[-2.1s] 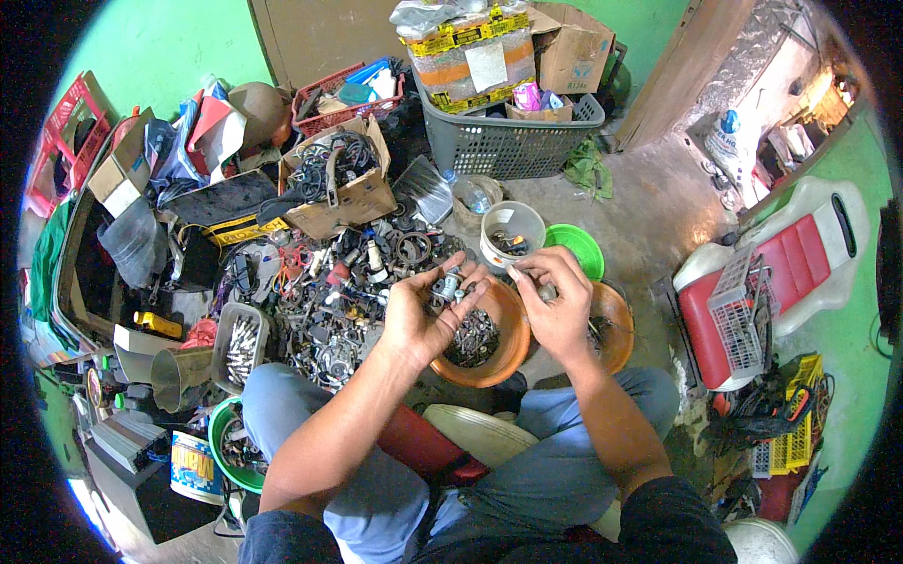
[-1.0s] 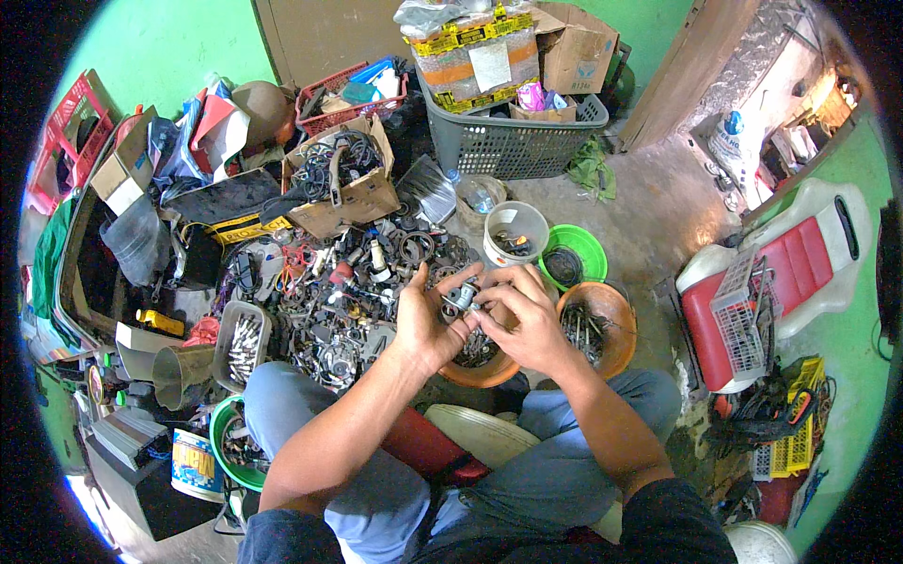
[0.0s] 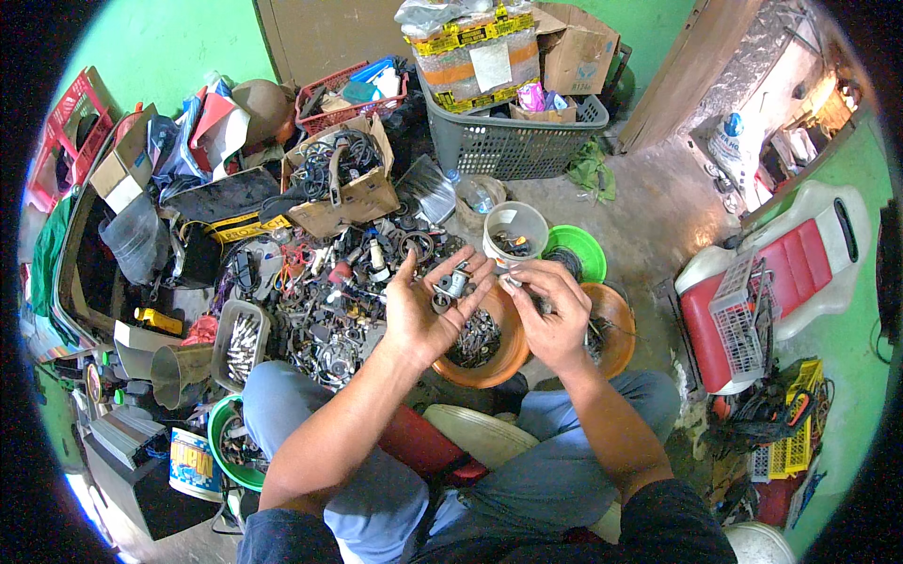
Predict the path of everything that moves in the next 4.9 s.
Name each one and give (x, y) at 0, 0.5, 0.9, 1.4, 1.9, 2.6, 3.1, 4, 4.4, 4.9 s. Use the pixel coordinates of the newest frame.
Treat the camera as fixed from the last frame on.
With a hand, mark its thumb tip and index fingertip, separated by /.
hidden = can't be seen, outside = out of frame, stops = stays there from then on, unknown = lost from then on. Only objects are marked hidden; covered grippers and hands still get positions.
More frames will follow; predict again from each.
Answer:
silver metal cylinder: (457, 283) (453, 280) (462, 290) (455, 286) (455, 286) (455, 286) (455, 287) (470, 280) (462, 274) (475, 278)
left hand: (413, 249)/(471, 249) (406, 243)/(468, 242) (418, 251)/(482, 253) (415, 250)/(470, 250) (416, 250)/(470, 249) (415, 250)/(469, 250) (414, 249)/(468, 250) (463, 257)/(480, 248) (456, 246)/(474, 249) (450, 241)/(491, 250)
right hand: (515, 285)/(519, 275) (496, 298)/(496, 283) (487, 307)/(488, 290) (531, 273)/(542, 266) (534, 273)/(547, 261) (519, 270)/(511, 261) (568, 249)/(557, 240) (565, 231)/(563, 231) (533, 232)/(531, 228) (507, 268)/(499, 249)

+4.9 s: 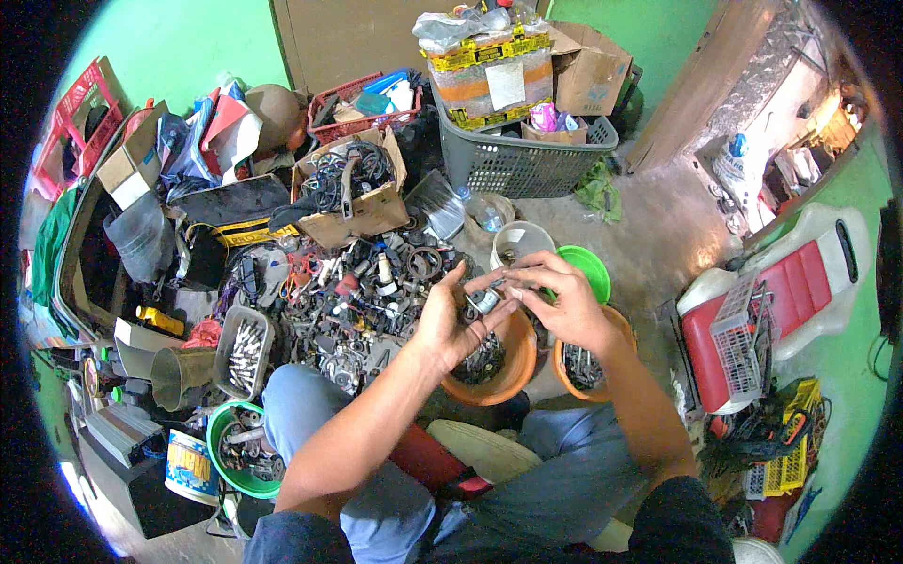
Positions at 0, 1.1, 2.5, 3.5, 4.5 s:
silver metal cylinder: (485, 300) (482, 302) (499, 312) (497, 318) (484, 321)
left hand: (462, 263)/(501, 273) (471, 274)/(501, 271) (466, 263)/(510, 278) (471, 269)/(507, 286) (487, 290)/(500, 295)
right hand: (517, 292)/(510, 274) (537, 275)/(542, 264) (516, 305)/(508, 288) (508, 303)/(511, 295) (510, 301)/(508, 280)

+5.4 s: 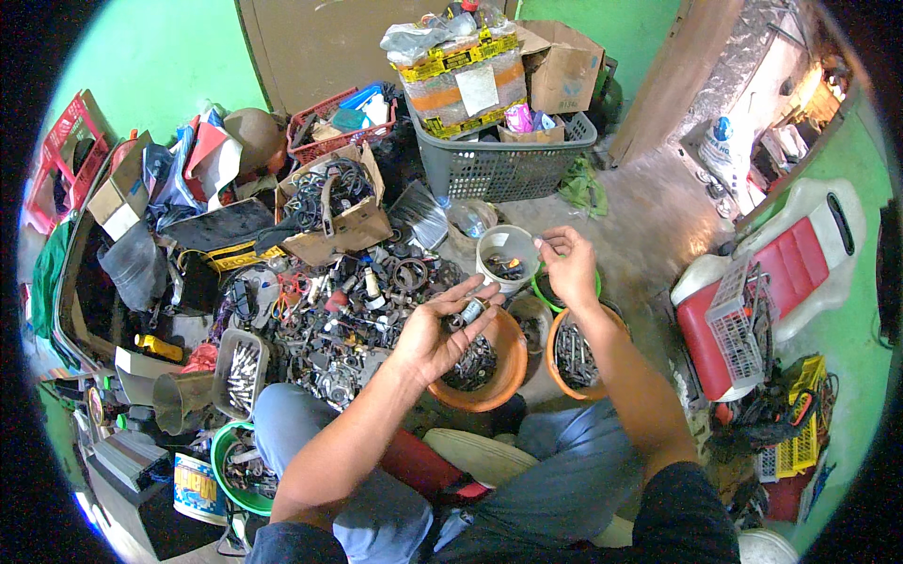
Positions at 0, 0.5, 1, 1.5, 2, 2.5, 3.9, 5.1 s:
silver metal cylinder: (471, 310) (477, 310) (475, 319) (474, 329) (470, 326) (468, 323) (466, 324) (460, 321)
round metal bushing: (454, 321) (458, 321) (468, 321) (479, 306) (481, 298) (482, 296) stops
small dark bolt: hidden hidden hidden hidden (500, 304) (511, 287) (523, 268) hidden
left hand: (462, 299)/(483, 279) (435, 268)/(485, 276) (436, 267)/(495, 275) (462, 284)/(483, 291) (470, 286)/(484, 291) (468, 287)/(482, 289) (461, 282)/(471, 290) (461, 289)/(469, 284)
right hand: (538, 243)/(544, 240) (514, 265)/(512, 256) (480, 339)/(470, 312) (485, 321)/(488, 299) (492, 310)/(497, 296) (496, 291)/(499, 278) (539, 265)/(526, 266) (516, 290)/(520, 285)

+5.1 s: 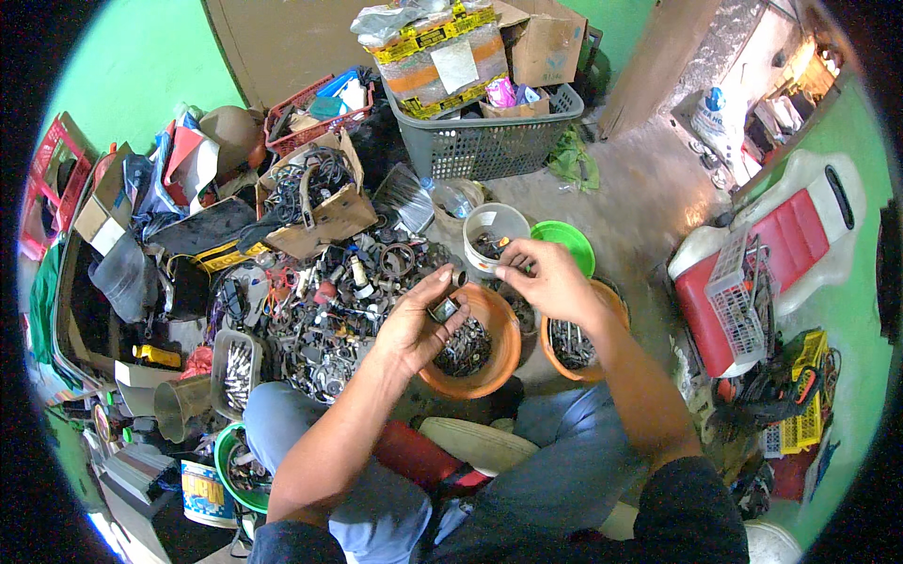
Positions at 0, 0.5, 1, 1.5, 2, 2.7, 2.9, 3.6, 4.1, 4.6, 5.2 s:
silver metal cylinder: (444, 309) (447, 315) (443, 299) (451, 285) (445, 284) (458, 298) (459, 299) (463, 298) (468, 298) (463, 309) (465, 298)
round metal bushing: (459, 278) (469, 285) (487, 271) (510, 243) hidden hidden hidden hidden hidden hidden hidden
right hand: (501, 273)/(505, 267) (477, 297)/(472, 270) (505, 268)/(474, 263) (519, 231)/(510, 231) (507, 230)/(500, 231) (466, 314)/(459, 284) (468, 316)/(464, 288) (469, 311)/(472, 286) (468, 311)/(470, 286) (463, 326)/(461, 299) (470, 316)/(470, 290)

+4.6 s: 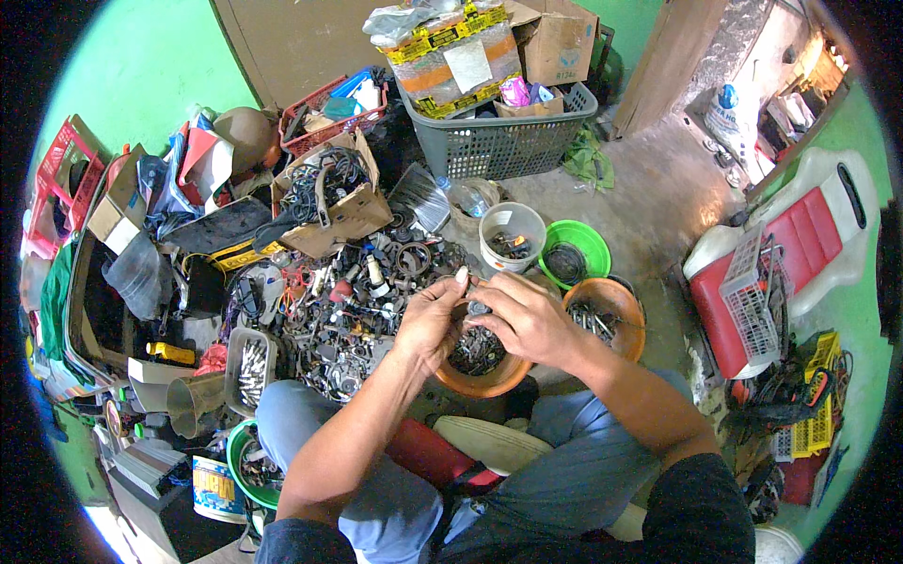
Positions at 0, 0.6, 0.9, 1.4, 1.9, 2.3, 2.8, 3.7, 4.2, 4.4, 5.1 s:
silver metal cylinder: (477, 307) (479, 296) (494, 264) (529, 244) hidden hidden hidden hidden hidden hidden hidden
black square plate with scrap bits: hidden hidden hidden hidden hidden (379, 398) (379, 398) (379, 387) (347, 373) stops
left hand: (457, 275)/(472, 282) (456, 270)/(461, 283) (442, 260)/(462, 266) (445, 266)/(472, 273) (373, 264)/(408, 265) (330, 334)/(353, 333) (368, 393)/(378, 405) (362, 405)/(378, 405) (346, 393)/(365, 377) (339, 399)/(360, 391) (339, 390)/(351, 389)
right hand: (477, 324)/(476, 297) (484, 314)/(484, 288) (506, 274)/(508, 251) (529, 245)/(534, 238) (483, 260)/(478, 254) (414, 331)/(411, 327) (420, 368)/(422, 368) (404, 372)/(421, 373) (377, 369)/(388, 372) (379, 369)/(388, 367) (395, 349)/(406, 344)

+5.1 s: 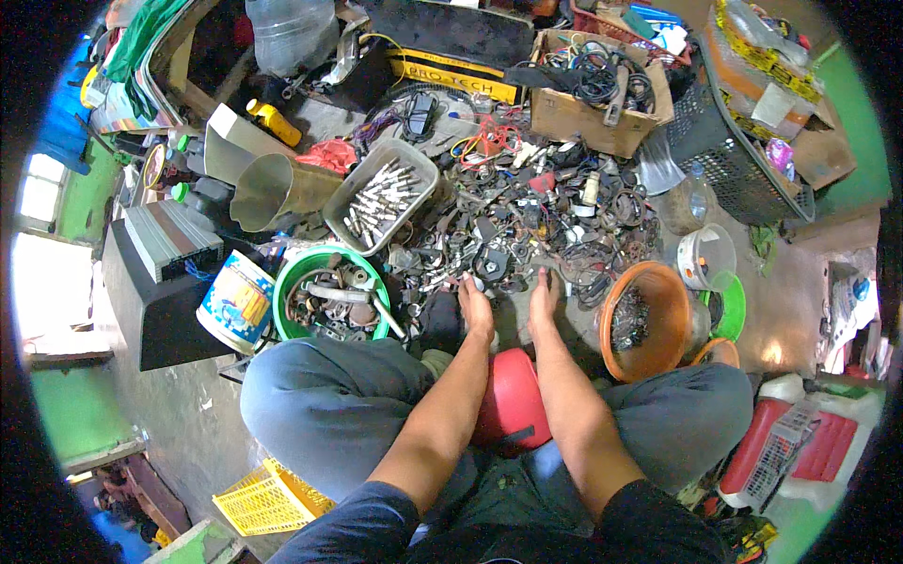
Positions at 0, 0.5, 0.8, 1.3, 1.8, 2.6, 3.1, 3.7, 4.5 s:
black square plate with scrap bits: (492, 264) (492, 264) (492, 264) (498, 256) (496, 255) (495, 253) (497, 254) (495, 253) (529, 265)
left hand: (463, 273)/(467, 277) (465, 274)/(464, 278) (463, 273)/(463, 276) (468, 259)/(471, 257) (468, 254)/(467, 259) (462, 248)/(475, 245) (469, 249)/(479, 243) (466, 242)/(486, 233) (498, 225)/(518, 212)
right hand: (542, 270)/(548, 269) (533, 260)/(541, 259) (536, 261)/(542, 260) (531, 249)/(535, 252) (527, 244)/(526, 250) (519, 242)/(521, 244) (523, 238)/(509, 239) (523, 233)/(504, 227) (559, 222)/(551, 207)

